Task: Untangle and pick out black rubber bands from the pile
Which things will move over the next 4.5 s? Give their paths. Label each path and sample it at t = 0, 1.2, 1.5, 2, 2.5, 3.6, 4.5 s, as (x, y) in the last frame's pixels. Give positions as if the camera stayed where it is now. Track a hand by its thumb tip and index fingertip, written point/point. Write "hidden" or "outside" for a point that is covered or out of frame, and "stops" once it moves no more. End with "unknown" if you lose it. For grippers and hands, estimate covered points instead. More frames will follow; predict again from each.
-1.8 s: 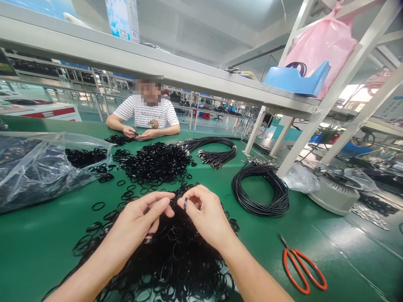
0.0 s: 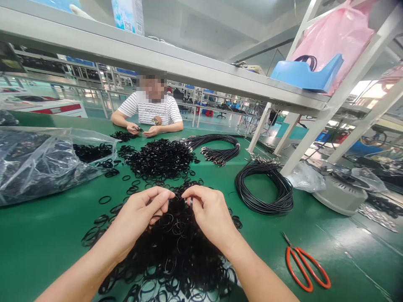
handful of black rubber bands: (155, 219) (155, 208) (154, 207) (153, 206) (151, 206) (152, 213) (158, 217)
left hand: (173, 191)/(174, 199) (160, 193)/(168, 183) (157, 194)/(164, 185) (152, 190)/(165, 185) (156, 194)/(162, 182) (170, 192)/(166, 207) (174, 202)/(179, 192)
right hand: (197, 199)/(181, 200) (182, 201)/(172, 205) (192, 194)/(182, 195) (164, 212)/(170, 209) (176, 203)/(172, 205) (209, 179)/(206, 182) (189, 198)/(182, 200)

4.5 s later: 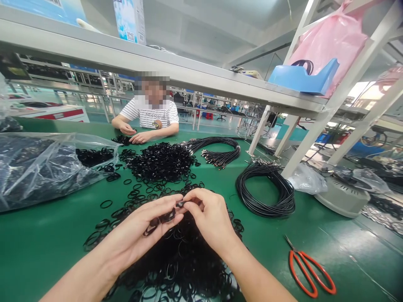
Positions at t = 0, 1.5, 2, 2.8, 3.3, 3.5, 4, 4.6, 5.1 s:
handful of black rubber bands: (160, 221) (156, 220) (155, 219) (154, 220) (158, 214) (157, 221) (157, 213) (164, 212) (159, 213)
left hand: (176, 205)/(180, 195) (177, 198)/(174, 213) (164, 192)/(176, 193) (176, 197)/(174, 206) (182, 205)/(174, 212) (178, 200)/(170, 213) (184, 204)/(182, 207) (179, 199)/(179, 208) (182, 205)/(185, 207)
right hand: (190, 202)/(183, 204) (196, 196)/(192, 197) (177, 211)/(174, 209) (194, 195)/(185, 197) (192, 196)/(185, 198) (200, 191)/(195, 191) (190, 205)/(179, 199) (198, 197)/(188, 193) (193, 202)/(178, 195)

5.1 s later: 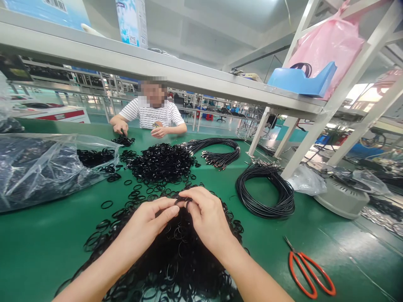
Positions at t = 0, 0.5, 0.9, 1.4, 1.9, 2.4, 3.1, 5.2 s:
left hand: (182, 206)/(185, 208) (180, 201)/(181, 202) (180, 205)/(179, 210) (179, 206)/(175, 209) (184, 206)/(182, 197) (173, 200)/(174, 193) (162, 193)/(173, 183) (164, 207)/(171, 202)
right hand: (193, 203)/(178, 196) (193, 200)/(181, 199) (193, 203)/(178, 202) (195, 200)/(185, 197) (199, 197)/(189, 195) (209, 191)/(198, 189) (187, 206)/(170, 209) (230, 211)/(233, 210)

